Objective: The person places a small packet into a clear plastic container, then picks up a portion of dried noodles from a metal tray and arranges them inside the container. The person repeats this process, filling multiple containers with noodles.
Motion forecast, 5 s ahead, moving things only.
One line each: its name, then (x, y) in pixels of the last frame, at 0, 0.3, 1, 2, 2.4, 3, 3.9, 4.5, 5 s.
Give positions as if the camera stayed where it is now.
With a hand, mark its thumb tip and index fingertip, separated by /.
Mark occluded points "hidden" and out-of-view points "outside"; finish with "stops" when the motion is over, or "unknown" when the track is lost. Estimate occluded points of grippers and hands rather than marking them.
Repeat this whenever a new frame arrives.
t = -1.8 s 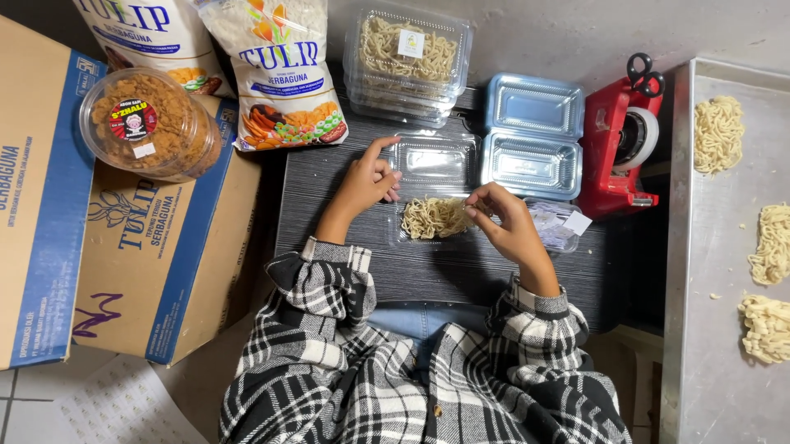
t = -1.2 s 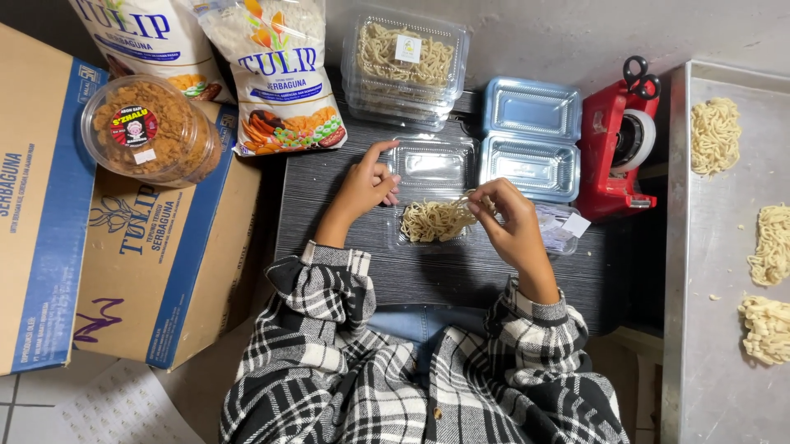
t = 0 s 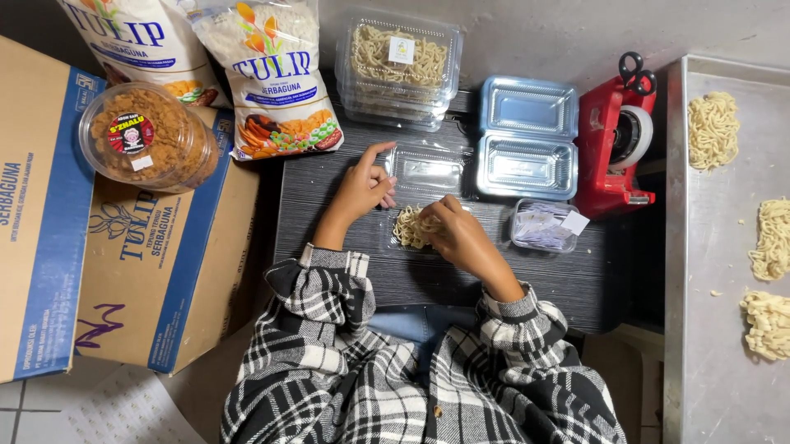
left hand: (394, 181)/(395, 145) (394, 180)/(395, 145) (395, 181)/(395, 145) (393, 180)/(394, 145) (393, 181)/(392, 147) (393, 183)/(393, 150) (383, 216)/(382, 198) (382, 222)/(386, 210) (403, 235)/(403, 228)
right hand: (426, 242)/(422, 221) (441, 231)/(440, 219) (437, 238)/(444, 223) (444, 238)/(448, 224) (436, 232)/(440, 221) (446, 227)/(451, 217) (439, 251)/(439, 229) (404, 229)/(410, 223) (438, 228)/(440, 218)

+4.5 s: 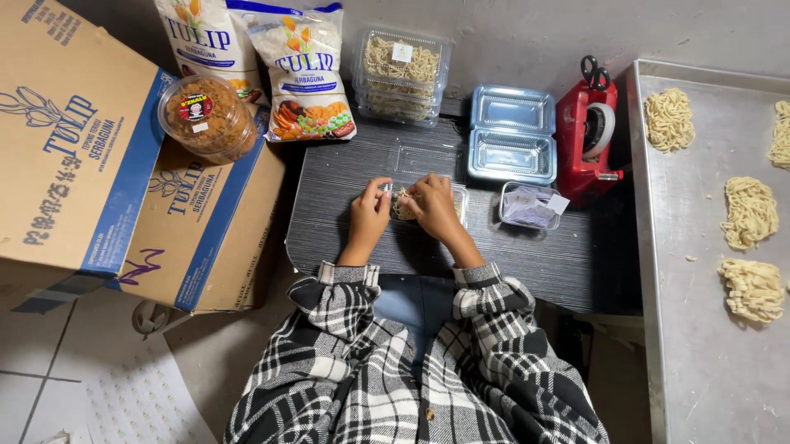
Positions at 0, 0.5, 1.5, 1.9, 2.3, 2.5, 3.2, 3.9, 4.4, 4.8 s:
portion of dried noodles: (407, 205) (419, 204) (429, 205) (430, 206) (434, 208) (431, 207) (430, 206) (429, 206) (423, 200) (413, 201)
left hand: (385, 194)/(389, 182) (402, 201)/(403, 197) (430, 236)/(436, 222) (431, 238)/(435, 223) (426, 228)/(425, 211) (426, 228)/(424, 214) (405, 205)/(408, 200) (408, 205)/(410, 195) (412, 203)/(410, 201) (421, 213)/(417, 194)
right hand: (404, 202)/(410, 197) (433, 201)/(435, 193) (450, 216)/(454, 208) (453, 210)/(451, 198) (462, 206)/(457, 199) (457, 215)/(452, 209) (449, 218)/(451, 206) (445, 220)/(452, 206) (423, 213)/(427, 199) (419, 208)/(422, 200)

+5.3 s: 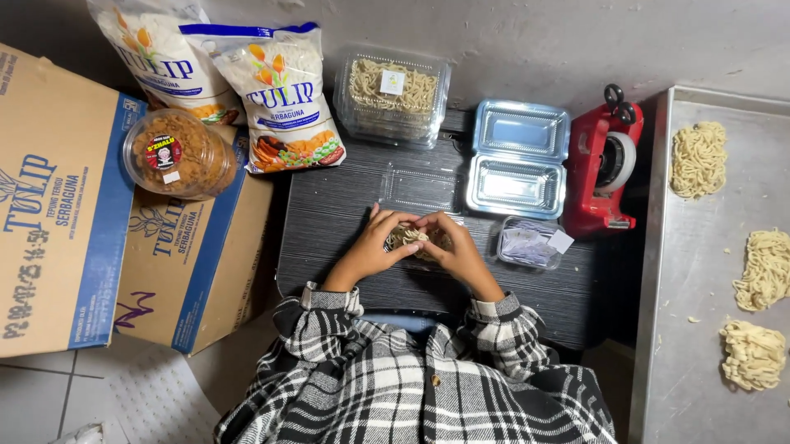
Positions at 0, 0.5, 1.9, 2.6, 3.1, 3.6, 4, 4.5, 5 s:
portion of dried noodles: (407, 238) (410, 240) (413, 242) (420, 242) (424, 241) (422, 241) (417, 237) (422, 237) (422, 242)
left hand: (417, 249)/(415, 224) (410, 241)/(409, 231) (425, 260)/(421, 231) (423, 246)/(415, 233) (418, 257)/(412, 244) (421, 243)/(413, 233) (421, 242)/(418, 225) (421, 234)/(421, 222) (424, 237)/(425, 226)
right hand: (415, 246)/(416, 225) (420, 250)/(424, 242) (426, 250)/(427, 242) (424, 242)/(430, 220) (433, 233)/(442, 215) (430, 242)/(436, 222) (422, 241)/(426, 228) (428, 235)/(434, 221) (427, 248)/(429, 232)

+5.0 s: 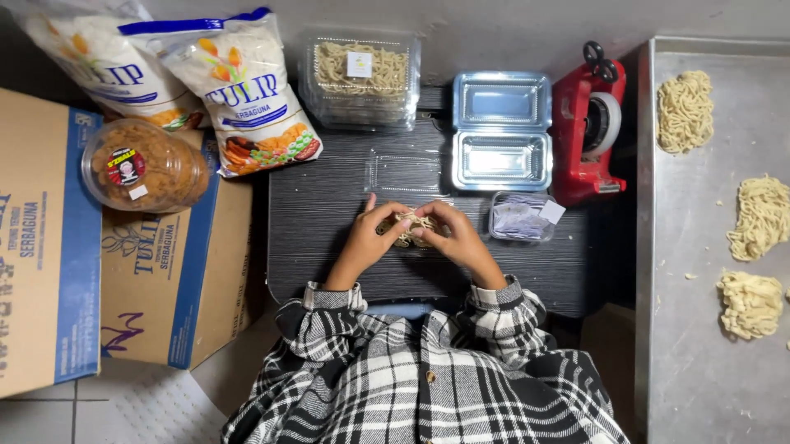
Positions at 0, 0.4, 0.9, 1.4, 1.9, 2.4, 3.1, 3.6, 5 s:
portion of dried noodles: (410, 228) (411, 227) (409, 226) (406, 228) (406, 228) (410, 228) (410, 228) (429, 227) (420, 228)
left hand: (411, 223)/(411, 211) (402, 230)/(403, 216) (407, 236)/(405, 224) (397, 225)/(398, 215) (402, 239)/(398, 220) (402, 240)/(399, 219) (404, 240)/(401, 219) (428, 233)/(424, 226) (420, 225)/(415, 222)
right hand: (416, 234)/(415, 217) (420, 220)/(422, 205) (409, 224)/(414, 221) (419, 234)/(418, 216) (427, 249)/(425, 228) (445, 243)/(432, 222) (441, 232)/(442, 225) (437, 218)/(440, 206) (432, 229)/(430, 205)

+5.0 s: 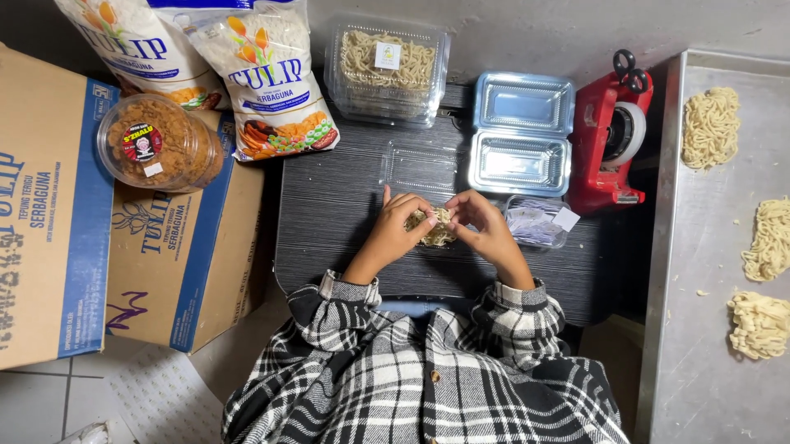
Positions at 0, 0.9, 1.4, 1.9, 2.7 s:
left hand: (434, 222)/(430, 220) (436, 218)/(434, 214) (440, 221)/(435, 207) stops
right hand: (446, 228)/(447, 203) (437, 231)/(441, 209) (440, 226)/(440, 218) (439, 223)/(439, 214) (438, 220)/(443, 200)

